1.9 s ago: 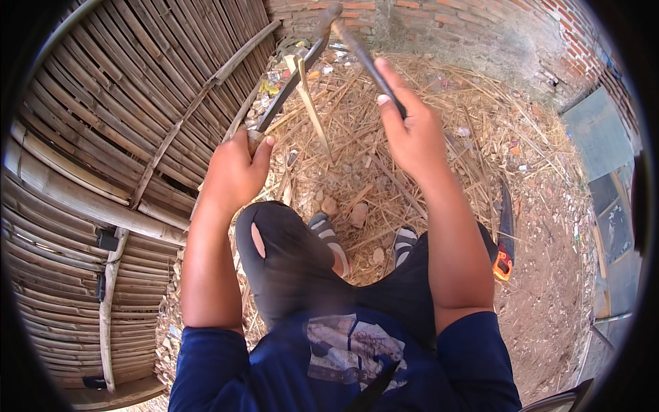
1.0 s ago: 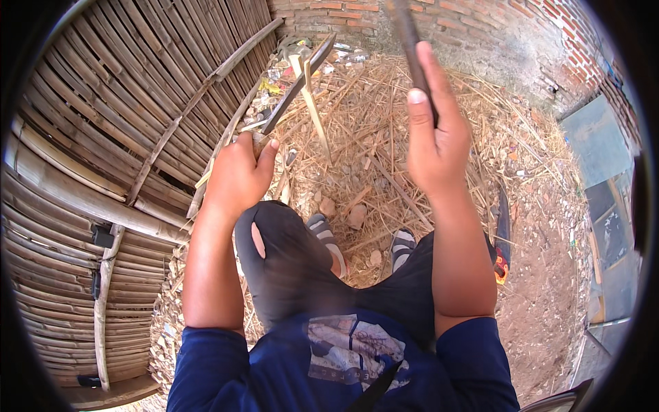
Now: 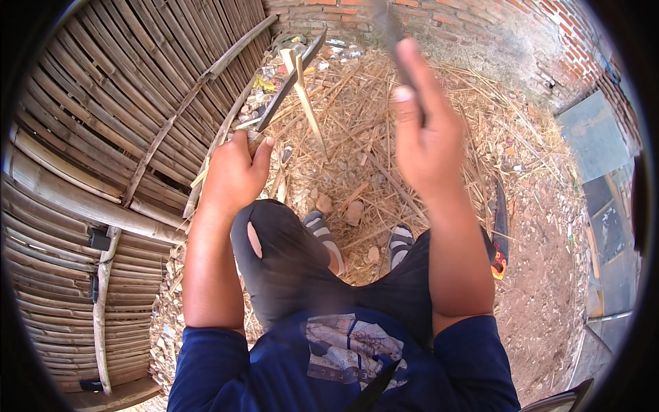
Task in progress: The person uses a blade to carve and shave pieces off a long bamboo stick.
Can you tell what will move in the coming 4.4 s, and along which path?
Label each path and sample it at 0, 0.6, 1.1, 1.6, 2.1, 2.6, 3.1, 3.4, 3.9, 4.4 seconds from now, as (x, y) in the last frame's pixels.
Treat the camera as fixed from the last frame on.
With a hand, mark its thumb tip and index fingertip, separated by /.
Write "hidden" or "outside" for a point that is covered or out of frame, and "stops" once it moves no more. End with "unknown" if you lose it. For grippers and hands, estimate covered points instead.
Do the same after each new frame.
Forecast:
long knife with wooden handle: (283, 91) (280, 92) (258, 90) (278, 94) (278, 97) (273, 95) (284, 95) (283, 98) (292, 92) (291, 92)
hammer with dark handle: (392, 31) (408, 34) (329, 95) (389, 36) (350, 48) (339, 67) (458, 36) (344, 75) (370, 50) (413, 38)
long split bamboo stick: (306, 103) (306, 104) (288, 102) (303, 105) (304, 106) (302, 104) (307, 103) stops
left hand: (269, 140)/(247, 156) (268, 139)/(244, 154) (247, 133)/(226, 149) (266, 150)/(242, 149) (261, 154)/(241, 149) (257, 145)/(236, 144) (262, 148)/(241, 147) (262, 148)/(240, 144) (268, 143)/(247, 141) (269, 145)/(248, 144)
right hand: (394, 94)/(394, 51) (414, 86)/(428, 35) (355, 125)/(351, 88) (385, 96)/(396, 51) (378, 96)/(396, 57) (362, 113)/(370, 115) (435, 80)/(429, 80) (361, 114)/(367, 122) (388, 100)/(392, 110) (417, 78)/(406, 91)

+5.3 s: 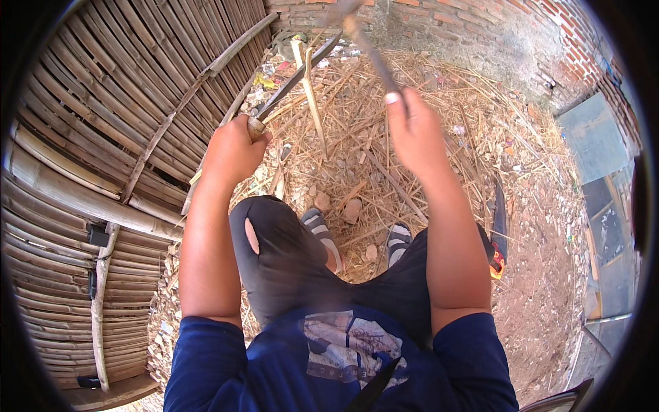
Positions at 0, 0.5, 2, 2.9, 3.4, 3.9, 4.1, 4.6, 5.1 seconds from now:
long knife with wooden handle: (288, 87) (280, 87) (292, 89) (298, 78) (299, 74) (307, 78) (305, 79) (310, 80) (302, 79)
hammer with dark handle: (371, 50) (396, 38) (450, 32) (366, 68) (452, 34) (383, 46) (428, 39) (387, 49) (372, 69)
long split bamboo stick: (311, 98) (304, 99) (316, 101) (322, 94) (321, 94) (327, 95) (327, 97) (328, 96) (323, 93)
left hand: (267, 137)/(249, 134) (263, 138)/(242, 138) (268, 138)/(249, 137) (278, 121)/(251, 122) (277, 117)/(251, 118) (277, 120)/(255, 120) stops
right hand: (389, 98)/(392, 108) (412, 75)/(405, 94) (434, 75)/(428, 86) (382, 103)/(389, 116) (438, 75)/(427, 91) (399, 84)/(399, 107) (426, 76)/(418, 95) (404, 86)/(404, 108) (391, 100)/(400, 116)

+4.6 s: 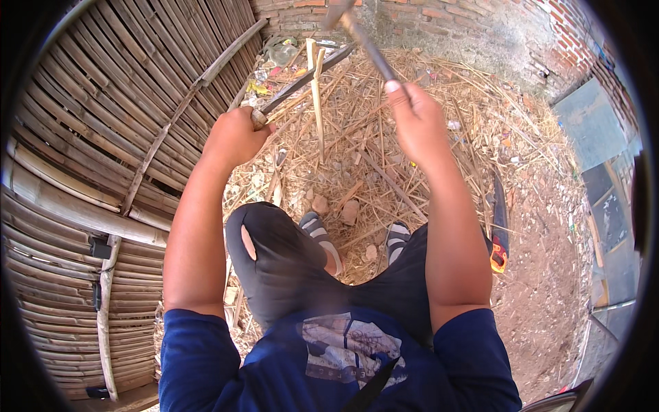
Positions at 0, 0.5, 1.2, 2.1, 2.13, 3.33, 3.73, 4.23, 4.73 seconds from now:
long knife with wooden handle: (297, 84) (289, 84) (290, 86) (292, 90) (292, 90) (278, 96) (272, 75) (301, 70) (298, 76)
hammer with dark handle: (370, 47) (357, 69) (360, 62) (408, 36) (413, 37) (346, 119) (411, 38) (403, 50) (375, 57)
long split bamboo stick: (316, 99) (311, 96) (309, 95) (311, 97) (311, 97) (296, 97) (293, 86) (321, 78) (315, 80)
left hand: (273, 128)/(250, 128) (270, 127)/(249, 126) (269, 129)/(249, 128) (272, 133)/(252, 132) (273, 132)/(253, 131) (259, 141)/(240, 142) (263, 112)/(241, 111) (287, 92)/(263, 100) (269, 114)/(255, 101)
right hand: (389, 84)/(391, 106) (377, 99)/(388, 114) (377, 94)/(385, 111) (406, 75)/(399, 89) (399, 80)/(396, 94) (364, 133)/(377, 146) (422, 77)/(411, 89) (410, 89)/(411, 84) (392, 88)/(399, 75)

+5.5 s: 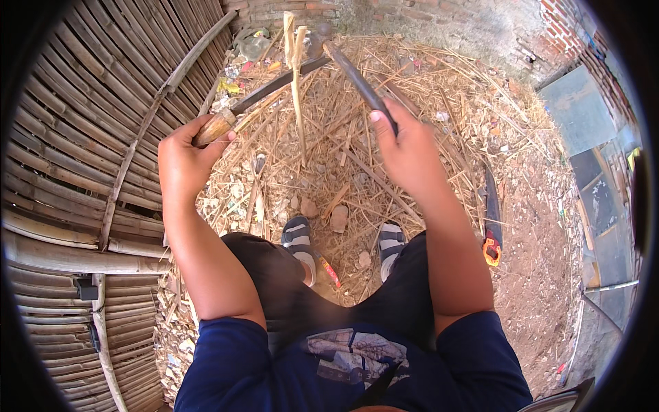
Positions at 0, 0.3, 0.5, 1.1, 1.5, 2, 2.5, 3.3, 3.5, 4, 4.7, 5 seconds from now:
long knife with wooden handle: (264, 92) (258, 97) (255, 94) (256, 97) (262, 100) (252, 93) (253, 97) (255, 104) (257, 104) (249, 100) (249, 106) (252, 105)
hammer with dark handle: (354, 75) (364, 51) (379, 56) (344, 80) (363, 56) (326, 127) (366, 54) (324, 90) (328, 79) (325, 137) (321, 84) (374, 45)
long split bamboo stick: (295, 93) (291, 95) (290, 94) (292, 94) (295, 95) (283, 94) (287, 95) (286, 99) (288, 97) (278, 98) stops
right hand: (375, 112)/(381, 99) (388, 102)/(386, 90) (384, 104)/(384, 91) (366, 112)/(371, 113) (380, 101)/(378, 99) (349, 139)/(357, 142) (384, 91)/(382, 93) (342, 123)/(346, 125) (352, 109)/(355, 113) (343, 145)/(352, 145) (345, 113)/(352, 110) (374, 90)/(371, 80)

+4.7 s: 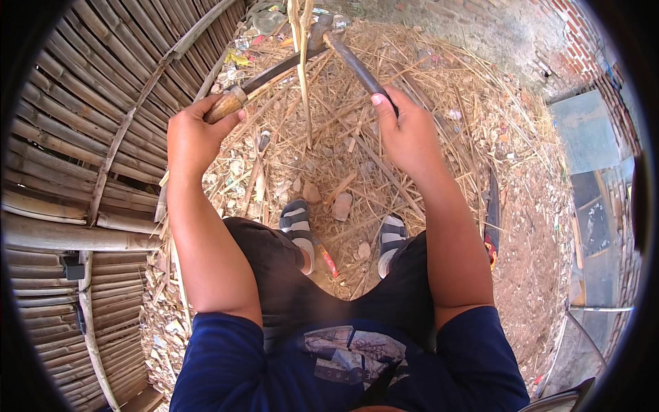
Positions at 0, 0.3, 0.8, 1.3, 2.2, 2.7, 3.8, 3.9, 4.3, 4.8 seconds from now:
long knife with wooden handle: (268, 76) (272, 76) (271, 78) (269, 80) (278, 81) (273, 85) (277, 91) (276, 89) (278, 88) (273, 92)
hammer with dark handle: (353, 63) (424, 33) (400, 39) (356, 61) (444, 31) (389, 44) (346, 80) (343, 78) (430, 39) (352, 62)
left hand: (243, 114)/(223, 99) (245, 116)/(226, 100) (245, 116)/(226, 100) (244, 116)/(224, 101) (253, 119)/(231, 104) (249, 120)/(230, 106) (255, 128)/(234, 116) stops
right hand: (378, 98)/(381, 96) (419, 79)/(412, 69) (410, 76)/(402, 73) (379, 93)/(377, 97) (427, 73)/(415, 69) (401, 78)/(395, 82) (361, 110)/(367, 116) (358, 108)/(364, 115) (410, 74)/(398, 75) (369, 91)/(368, 103)

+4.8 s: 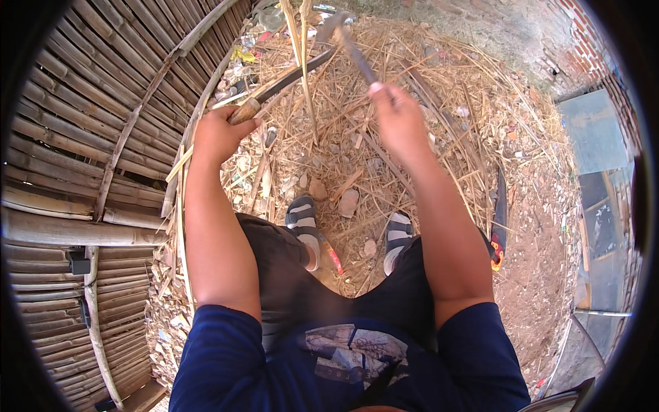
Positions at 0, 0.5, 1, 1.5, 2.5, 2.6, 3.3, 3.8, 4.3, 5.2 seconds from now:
long knife with wooden handle: (278, 88) (278, 86) (272, 87) (283, 100) (278, 87) (278, 88) (278, 91) (277, 97) (290, 97) (288, 100)
hammer with dark handle: (357, 58) (342, 100) (361, 99) (429, 53) (392, 24) (385, 26) (386, 20) (354, 67) (377, 53) (361, 66)
long split bamboo stick: (305, 70) (302, 74) (295, 71) (312, 74) (301, 66) (302, 66) (302, 69) (301, 71) (318, 78) (316, 75)
left hand: (258, 122)/(240, 114) (262, 121)/(244, 116) (256, 125)/(238, 120) (254, 136)/(241, 123) (256, 125)/(239, 123) (256, 126)/(239, 123) (252, 131)/(238, 127) (248, 134)/(232, 128) (260, 137)/(245, 131) (258, 135)/(242, 125)
right hand: (374, 87)/(374, 98) (357, 122)/(366, 131) (379, 117)/(379, 130) (433, 90)/(424, 107) (388, 59)/(392, 76) (378, 63)/(384, 79) (373, 57)/(379, 74) (365, 89)/(374, 104) (390, 77)/(395, 99) (375, 87)/(384, 104)

